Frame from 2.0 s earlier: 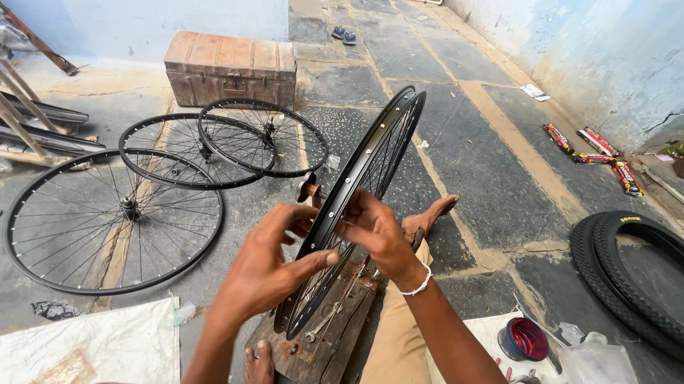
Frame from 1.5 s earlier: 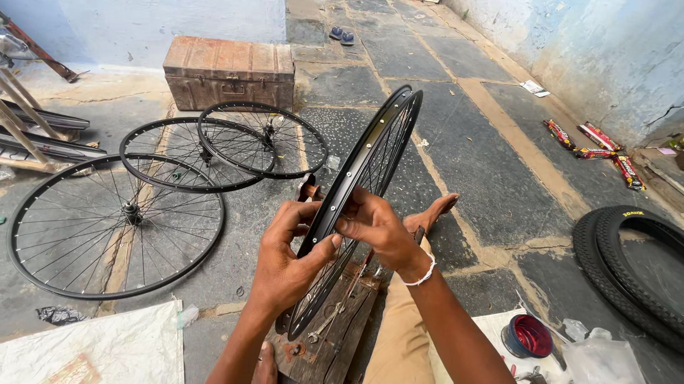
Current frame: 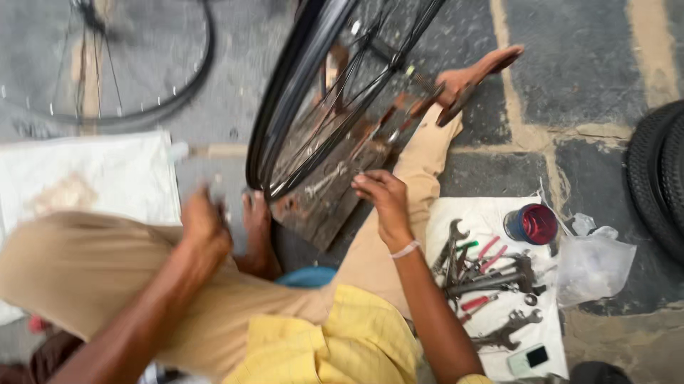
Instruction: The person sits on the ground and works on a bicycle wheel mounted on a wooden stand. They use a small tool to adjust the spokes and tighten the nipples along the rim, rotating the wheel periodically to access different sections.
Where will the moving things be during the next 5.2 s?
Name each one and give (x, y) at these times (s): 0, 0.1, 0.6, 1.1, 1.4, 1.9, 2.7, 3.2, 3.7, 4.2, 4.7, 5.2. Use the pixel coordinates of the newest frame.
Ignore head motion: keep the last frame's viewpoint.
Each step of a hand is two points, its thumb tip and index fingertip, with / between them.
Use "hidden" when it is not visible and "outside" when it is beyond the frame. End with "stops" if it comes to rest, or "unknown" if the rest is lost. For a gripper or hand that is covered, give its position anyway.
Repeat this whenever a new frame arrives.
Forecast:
black spoked bicycle wheel: (340, 59) (340, 59) (327, 98) (316, 101) (310, 104) (313, 104) (317, 102) (320, 100) (338, 106) (396, 36) (406, 67) (411, 61)
small metal spoke wrench: (359, 177) (351, 188) (325, 178) (327, 178) (325, 178) (324, 177) (327, 177) (325, 176) (327, 185) (308, 188) (324, 161) (341, 132)
left hand: (199, 112)/(217, 119) (174, 125)/(197, 129) (237, 177)/(243, 182) (246, 180)/(251, 182) (253, 183)/(252, 186) (290, 202)/(277, 186) unknown
right hand: (361, 176)/(359, 173) (347, 195)/(353, 189) (321, 184)/(326, 179) (323, 182)/(326, 178) (322, 182)/(325, 178) (321, 183)/(324, 179) (322, 182)/(326, 177) (321, 183)/(325, 178) (323, 189)/(328, 183) (310, 178)/(315, 158) (323, 118)/(353, 92) (336, 135)/(352, 100)

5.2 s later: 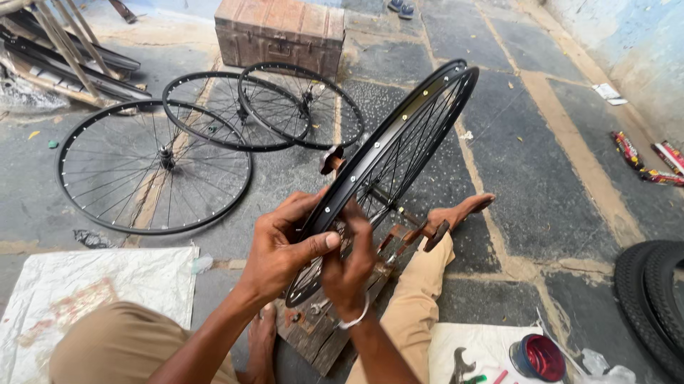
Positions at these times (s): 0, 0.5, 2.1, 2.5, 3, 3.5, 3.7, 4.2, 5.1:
black spoked bicycle wheel: (383, 179) (385, 173) (339, 246) (327, 214) (327, 214) (320, 220) (320, 219) (323, 217) (339, 215)
small metal spoke wrench: (338, 226) (351, 205) (402, 199) (334, 281) (336, 275) stops
left hand: (334, 243)/(330, 196) (339, 242)/(320, 191) (383, 175)/(371, 170) (204, 262)/(218, 263) (262, 269)/(262, 274) (266, 273)/(266, 278) (282, 290)/(280, 277) (302, 289)/(292, 278) (327, 187)/(319, 189)
right hand: (334, 226)/(344, 203) (345, 222)/(358, 203) (398, 219)/(402, 216) (331, 291)/(335, 283) (332, 281)/(336, 275) stops

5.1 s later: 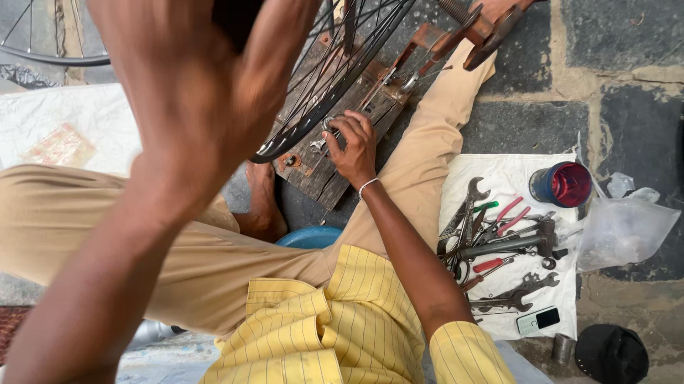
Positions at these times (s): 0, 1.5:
black spoked bicycle wheel: (315, 53) outside
left hand: outside (272, 146)/(228, 65)
right hand: (327, 135)/(332, 128) (275, 101)/(277, 62)

